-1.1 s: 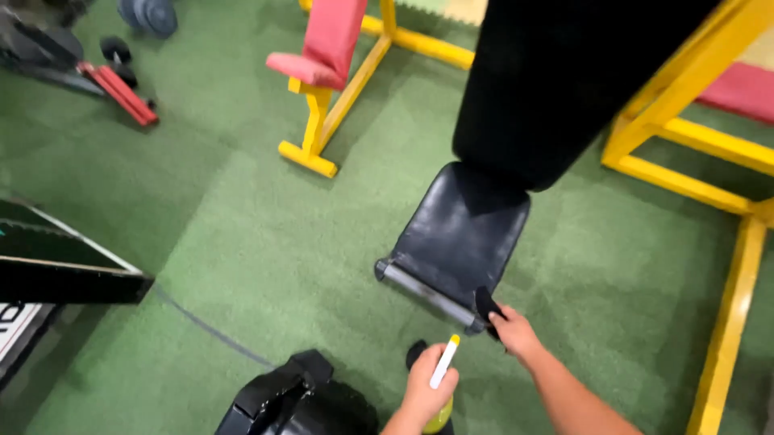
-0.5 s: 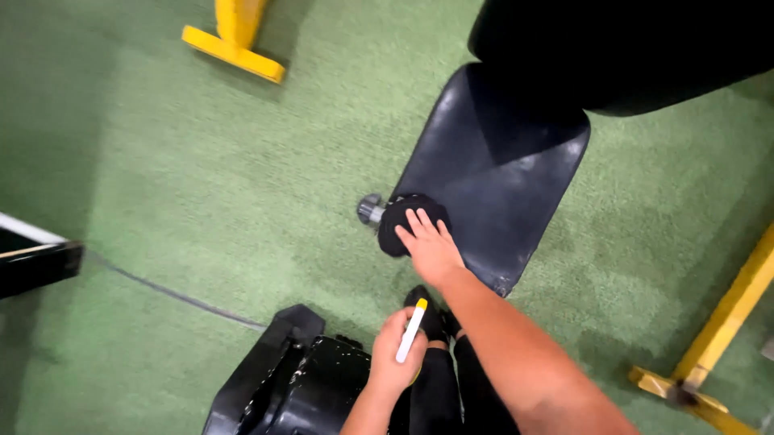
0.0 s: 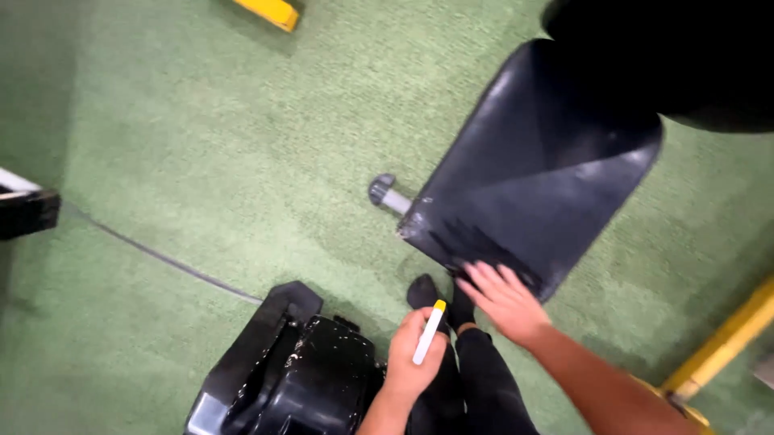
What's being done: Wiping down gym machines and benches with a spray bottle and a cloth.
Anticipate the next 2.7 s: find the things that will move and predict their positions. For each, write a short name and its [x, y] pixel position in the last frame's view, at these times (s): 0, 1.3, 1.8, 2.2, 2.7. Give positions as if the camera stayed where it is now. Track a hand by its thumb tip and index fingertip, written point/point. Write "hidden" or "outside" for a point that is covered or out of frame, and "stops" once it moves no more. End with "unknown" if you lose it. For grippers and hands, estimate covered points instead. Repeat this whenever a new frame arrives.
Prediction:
yellow spray bottle with white nozzle: [428, 337] [442, 307] [453, 282] [436, 242] [442, 233]
black cloth: [484, 268] [520, 256] [497, 206] [476, 191] [562, 230]
left hand: [438, 331]/[434, 312] [451, 308]/[444, 286] [464, 282]/[455, 258] [451, 243]/[447, 219] [448, 231]/[451, 210]
right hand: [491, 304]/[462, 275] [495, 285]/[498, 252] [479, 235]/[486, 200] [451, 212]/[468, 193] [523, 242]/[555, 221]

